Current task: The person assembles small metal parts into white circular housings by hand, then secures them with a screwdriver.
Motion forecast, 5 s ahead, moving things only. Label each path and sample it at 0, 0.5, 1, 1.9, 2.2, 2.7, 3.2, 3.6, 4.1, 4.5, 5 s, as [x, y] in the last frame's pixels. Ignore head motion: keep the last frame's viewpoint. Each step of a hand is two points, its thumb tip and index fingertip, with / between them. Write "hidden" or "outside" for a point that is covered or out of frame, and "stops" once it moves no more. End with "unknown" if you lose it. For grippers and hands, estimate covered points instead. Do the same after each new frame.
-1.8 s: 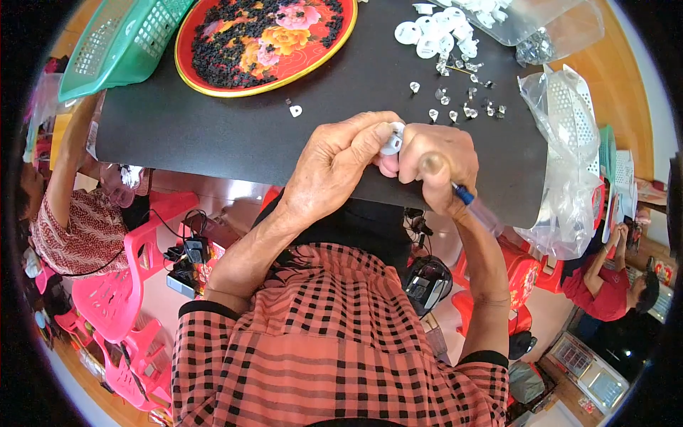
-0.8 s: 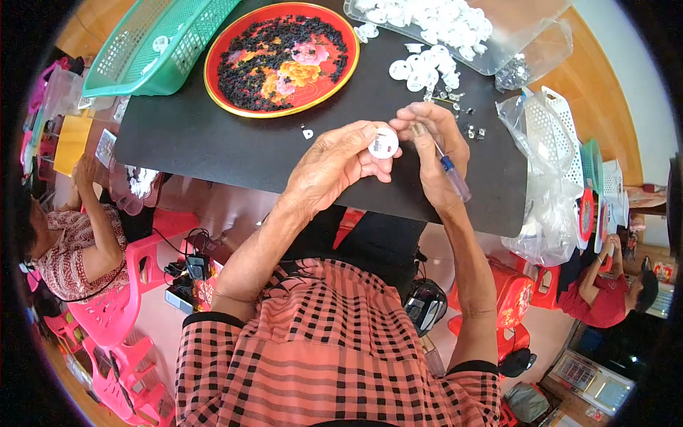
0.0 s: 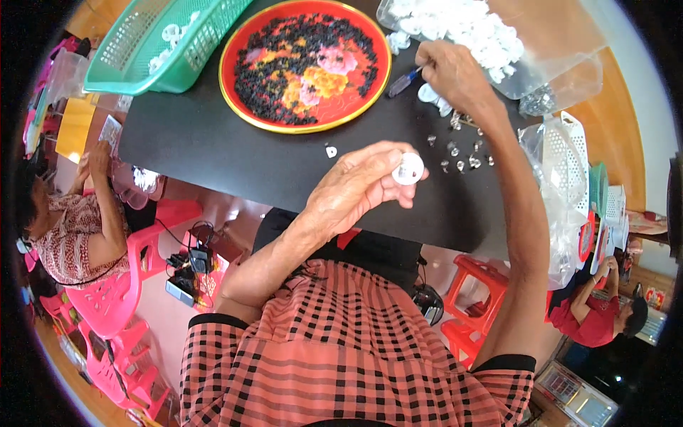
white circular housing: [407, 168] [398, 160] [396, 167] [398, 162] [397, 157] [387, 158] [389, 147] [392, 150] [393, 161] stops
left hand: [391, 152]/[413, 156] [375, 142]/[404, 146] [379, 140]/[404, 149] [380, 142]/[405, 158] [376, 133]/[401, 149] [363, 134]/[386, 146] [372, 127]/[393, 146] [374, 129]/[398, 147] [375, 138]/[401, 155] [379, 140]/[404, 158] [374, 140]/[404, 160]
right hand: [430, 65]/[427, 62] [415, 110]/[414, 94] [395, 174]/[398, 145] [387, 178]/[400, 141] [397, 171]/[403, 151] [390, 178]/[404, 161] [475, 139]/[478, 127] [491, 124]/[489, 114] [462, 126]/[462, 119] [455, 129]/[453, 123] [410, 174]/[412, 167]

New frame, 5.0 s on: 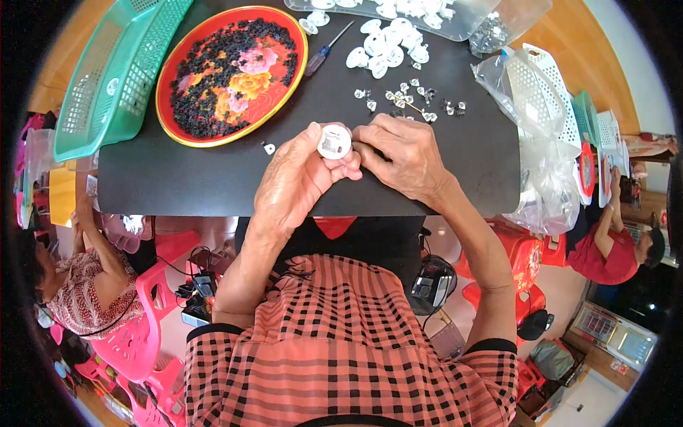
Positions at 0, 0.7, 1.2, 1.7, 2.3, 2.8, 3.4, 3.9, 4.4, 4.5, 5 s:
white circular housing: [333, 141] [342, 148] [375, 178] [332, 172] [300, 170] [289, 151] [288, 144] [283, 140] [291, 145] [292, 146] [287, 150]
left hand: [308, 123]/[347, 135] [317, 130]/[353, 136] [359, 164]/[389, 168] [310, 157]/[346, 158] [262, 154]/[317, 152] [260, 137]/[307, 138] [260, 136]/[296, 133] unknown
right hand: [364, 147]/[361, 139] [371, 128]/[365, 103] [379, 133]/[371, 120] [366, 149]/[359, 137] [297, 209]/[280, 152] [326, 118]/[312, 109] [291, 163]/[274, 120] [286, 159]/[271, 117] [296, 161]/[277, 123] [298, 159]/[277, 124] [303, 162]/[292, 123]

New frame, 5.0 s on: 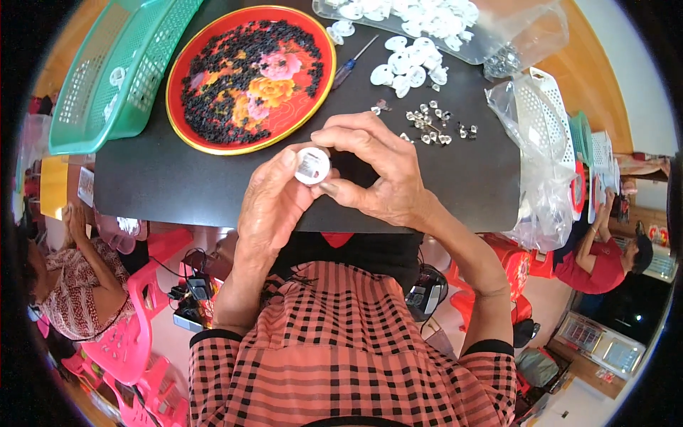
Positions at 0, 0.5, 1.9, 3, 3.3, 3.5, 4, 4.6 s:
white circular housing: [312, 165] [311, 160] [326, 164] [312, 152] [309, 147] [309, 147] [310, 151] [313, 156]
small black part: hidden hidden hidden [295, 99] [306, 136] [304, 140] [300, 142] hidden
left hand: [284, 151]/[320, 147] [282, 147]/[323, 148] [301, 149]/[340, 150] [283, 140]/[323, 138] [277, 137]/[316, 135] [279, 138]/[319, 134] [285, 139]/[318, 129] [285, 139]/[328, 136]
right hand: [327, 179]/[322, 140] [345, 158]/[340, 153] [266, 101]/[264, 93] [303, 95]/[296, 91] [320, 131]/[313, 128] [314, 138]/[312, 132] [315, 138]/[314, 132] [323, 153]/[315, 138]

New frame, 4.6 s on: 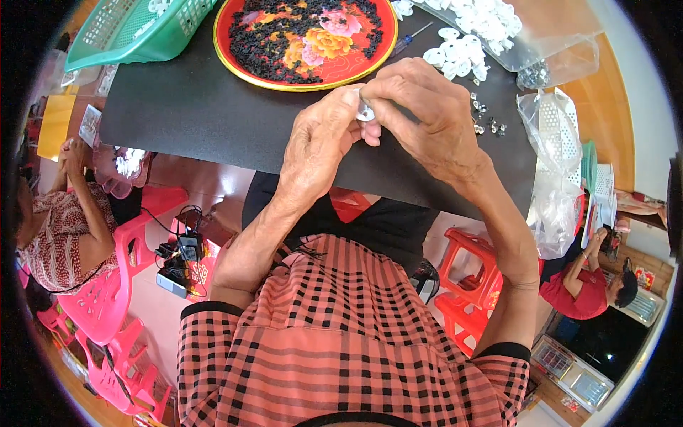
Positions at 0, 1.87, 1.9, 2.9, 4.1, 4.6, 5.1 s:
white circular housing: [365, 110] [370, 123] [370, 121] hidden hidden hidden hidden
white circular housing: hidden hidden hidden [508, 81] [478, 77] [461, 101] [441, 106]
left hand: [342, 88]/[380, 97] [353, 101]/[377, 105] [354, 102]/[378, 106] [276, 25]/[298, 31] [438, 159]/[442, 155] [422, 115]/[428, 100] [416, 94]/[427, 89]
right hand: [377, 110]/[374, 92] [379, 134]/[382, 114] [378, 134]/[382, 115] [394, 131]/[402, 123] [484, 73]/[484, 65] [463, 96]/[463, 87] [436, 100]/[436, 91]

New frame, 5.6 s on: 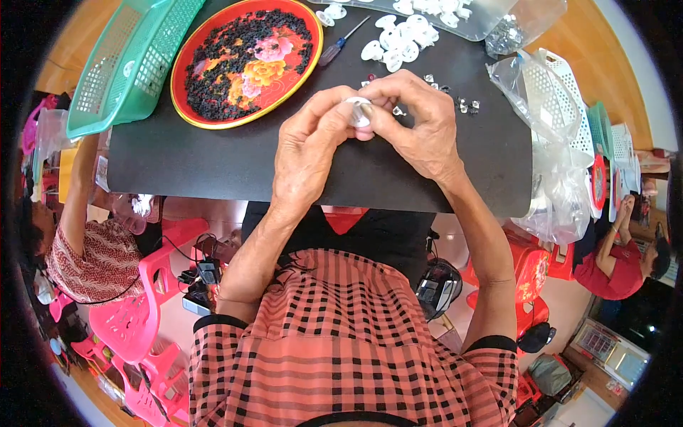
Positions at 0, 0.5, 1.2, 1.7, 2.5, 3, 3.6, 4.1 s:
left hand: [345, 105]/[360, 98] [334, 104]/[360, 99] [336, 107]/[365, 101] [333, 104]/[363, 102] [338, 116]/[362, 106] [320, 111]/[339, 102] stops
right hand: [368, 112]/[366, 95] [375, 107]/[370, 98] [370, 111]/[366, 94] [360, 139]/[353, 98] [362, 137]/[358, 107] [354, 140]/[352, 112] [490, 93]/[487, 81] [477, 100]/[476, 95]

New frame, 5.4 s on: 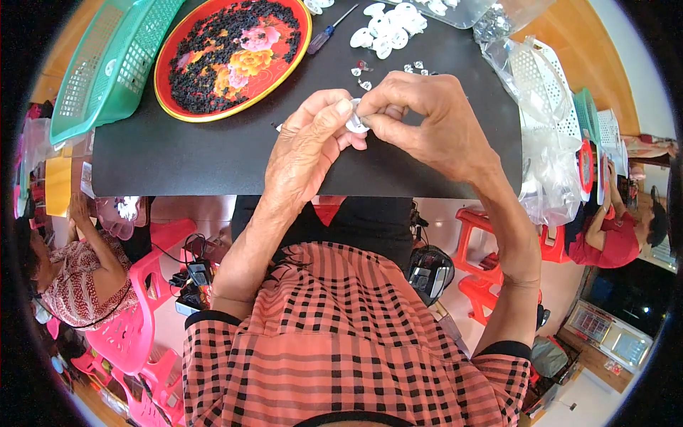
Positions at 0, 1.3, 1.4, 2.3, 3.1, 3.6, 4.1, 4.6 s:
right hand: [377, 122]/[372, 112] [378, 125]/[370, 114] [380, 124]/[368, 116] [371, 131]/[368, 116] [369, 132]/[355, 113] [361, 136]/[360, 124] [364, 131]/[363, 116] [365, 132]/[363, 118]

